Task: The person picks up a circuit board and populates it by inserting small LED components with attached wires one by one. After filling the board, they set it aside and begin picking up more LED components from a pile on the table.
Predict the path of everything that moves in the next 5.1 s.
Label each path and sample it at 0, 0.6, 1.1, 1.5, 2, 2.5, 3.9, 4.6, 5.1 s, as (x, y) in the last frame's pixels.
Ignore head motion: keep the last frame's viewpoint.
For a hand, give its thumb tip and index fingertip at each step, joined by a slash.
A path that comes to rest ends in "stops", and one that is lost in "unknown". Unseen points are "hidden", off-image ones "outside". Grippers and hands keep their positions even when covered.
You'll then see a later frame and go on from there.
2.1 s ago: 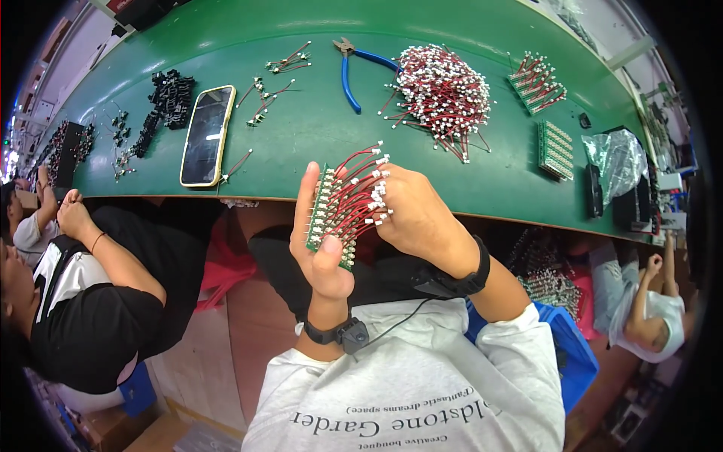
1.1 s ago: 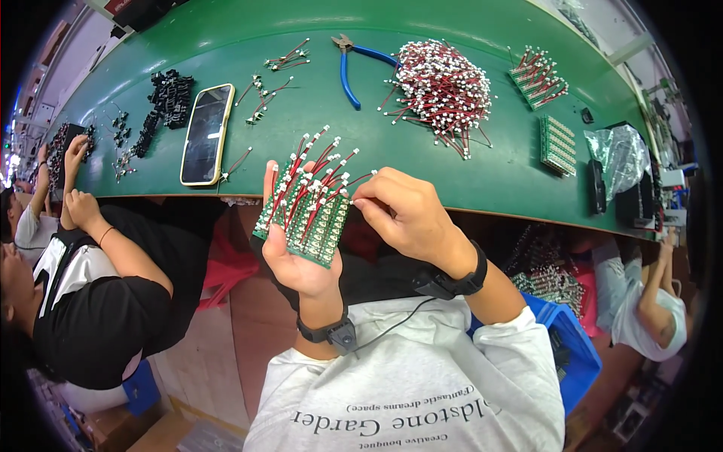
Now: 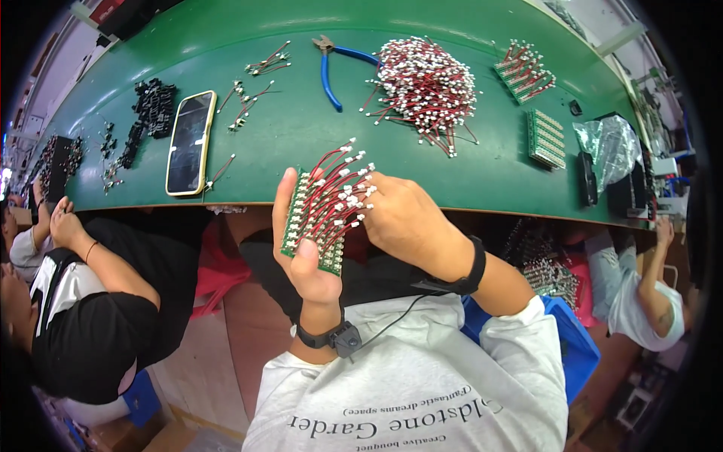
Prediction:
green circuit board with red wires: (315, 221) (289, 221) (288, 221) (293, 220) (303, 217) (307, 219) (276, 221) (302, 156) (319, 149)
red wire with white connectors: hidden hidden (430, 130) (422, 109) (345, 203) (346, 204) hidden hidden hidden
red wire with white connectors: hidden hidden hidden hidden hidden hidden (368, 121) (344, 140) (347, 139)
left hand: (305, 241)/(286, 170) (264, 234)/(258, 173) (263, 234)/(258, 173) (264, 228)/(262, 170) (276, 227)/(272, 168) (287, 235)/(278, 170) (240, 232)/(246, 175) (266, 160)/(266, 114) (298, 158)/(273, 110)
right hand: (367, 208)/(357, 204) (442, 131)/(439, 121) (438, 130)/(438, 126) (417, 114)/(424, 107) (348, 209)/(346, 200) (345, 206)/(342, 194) (377, 123)/(375, 116) (355, 144)/(348, 134) (352, 150)/(356, 130)

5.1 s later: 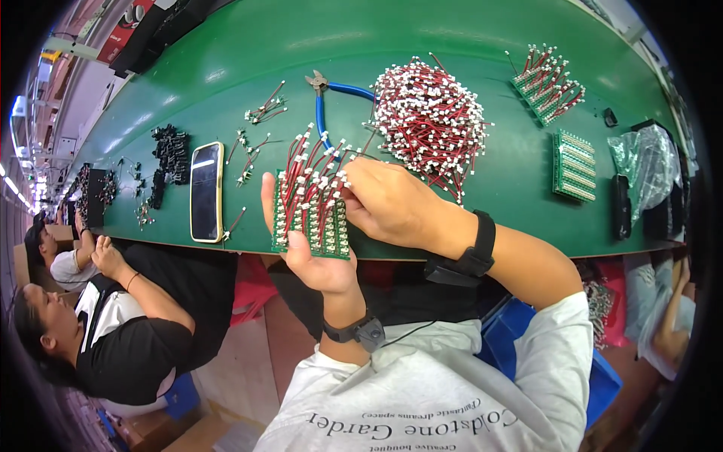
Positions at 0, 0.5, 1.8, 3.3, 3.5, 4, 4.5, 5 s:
green circuit board with red wires: (311, 216) (310, 225) (292, 233) (324, 231) (321, 236) (296, 237) (296, 236) (301, 232)
red wire with white connectors: hidden hidden (333, 213) (352, 219) (350, 219) hidden hidden hidden
red wire with white connectors: hidden hidden hidden hidden hidden (374, 144) (347, 162) (342, 209)
left hand: (285, 234)/(266, 174) (295, 244)/(266, 183) (266, 247)/(254, 195) (311, 244)/(290, 183) (304, 249)/(287, 187) (275, 251)/(260, 197) (265, 248)/(263, 195) (277, 248)/(260, 194)
right hand: (350, 205)/(350, 188) (355, 208)/(344, 194) (339, 213)/(340, 205) (355, 222)/(349, 211) (352, 220)/(345, 205) (383, 146)/(383, 134) (355, 167)/(351, 157) (348, 219)/(346, 206)

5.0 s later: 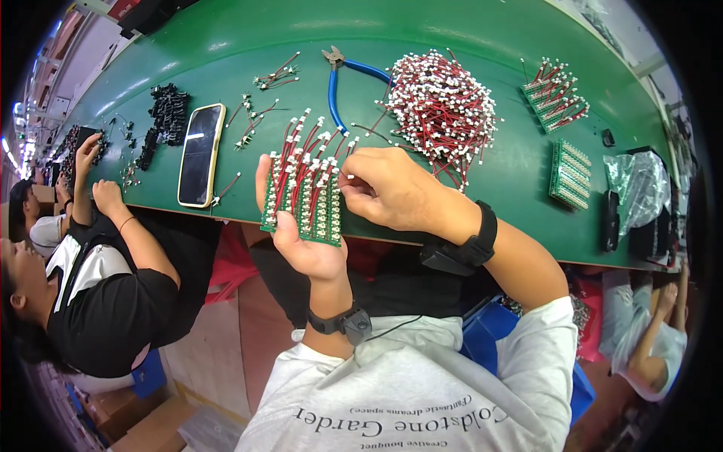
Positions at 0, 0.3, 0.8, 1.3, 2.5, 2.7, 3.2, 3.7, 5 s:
green circuit board with red wires: (302, 200) (324, 197) (312, 203) (282, 208) (307, 204) (313, 202) (325, 201) (279, 210) (309, 208)
red wire with white connectors: hidden hidden hidden hidden hidden hidden hidden (373, 205) (344, 198)
left hand: (275, 213)/(262, 156) (315, 210)/(288, 148) (292, 214)/(282, 152) (261, 218)/(250, 166) (285, 216)/(269, 158) (291, 217)/(277, 157) (315, 214)/(295, 153) (254, 220)/(245, 167) (292, 223)/(275, 162)
right hand: (349, 194)/(349, 181) (360, 197)/(350, 185) (354, 197)/(349, 187) (407, 110)/(411, 103) (348, 196)/(341, 183) (347, 195)/(349, 183) (362, 200)/(350, 183) (375, 199)/(372, 184) (348, 209)/(347, 198)

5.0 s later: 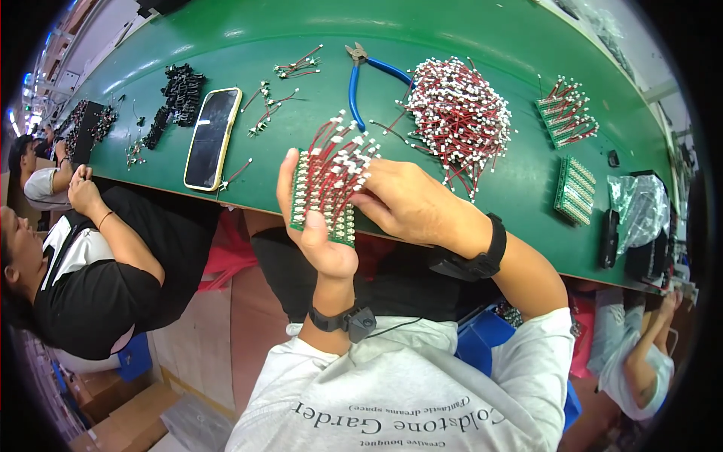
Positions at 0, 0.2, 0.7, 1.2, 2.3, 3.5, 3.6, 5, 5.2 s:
green circuit board with red wires: (323, 199) (319, 200) (321, 201) (316, 200) (298, 199) (331, 194) (332, 194) (303, 196) (304, 195)
red wire with white connectors: hidden hidden hidden hidden (385, 134) (364, 193) (364, 193) hidden hidden
left hand: (306, 213)/(291, 150) (299, 215)/(287, 151) (304, 218)/(291, 151) (289, 213)/(277, 154) (263, 206)/(267, 153) (316, 220)/(296, 137) (319, 220)/(298, 137) (279, 214)/(268, 145) (280, 212)/(270, 143)
right hand: (360, 204)/(360, 193) (361, 199)/(355, 188) (364, 199)/(353, 186) (373, 185)/(374, 170) (398, 144)/(388, 135) (363, 203)/(349, 188) (363, 203)/(349, 189) (418, 114)/(414, 105) (419, 110)/(415, 99)

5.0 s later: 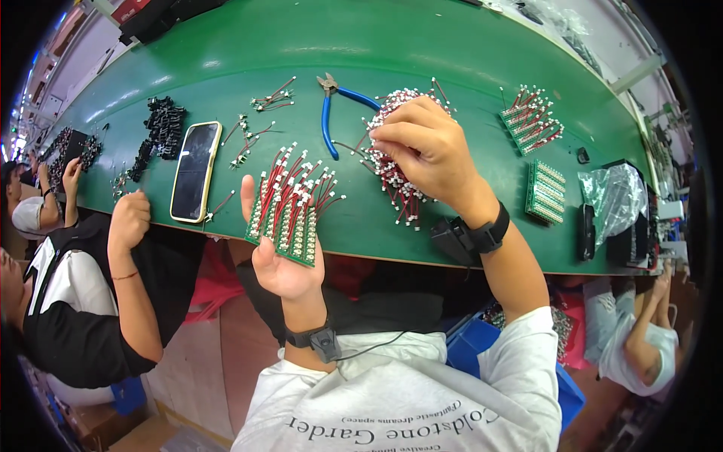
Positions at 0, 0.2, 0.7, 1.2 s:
red wire with white connectors: (374, 138) (375, 134) (377, 134) (330, 217)
right hand: (385, 140)/(381, 132) (385, 136)/(381, 126) (391, 148)/(374, 133) (337, 223)/(331, 215)

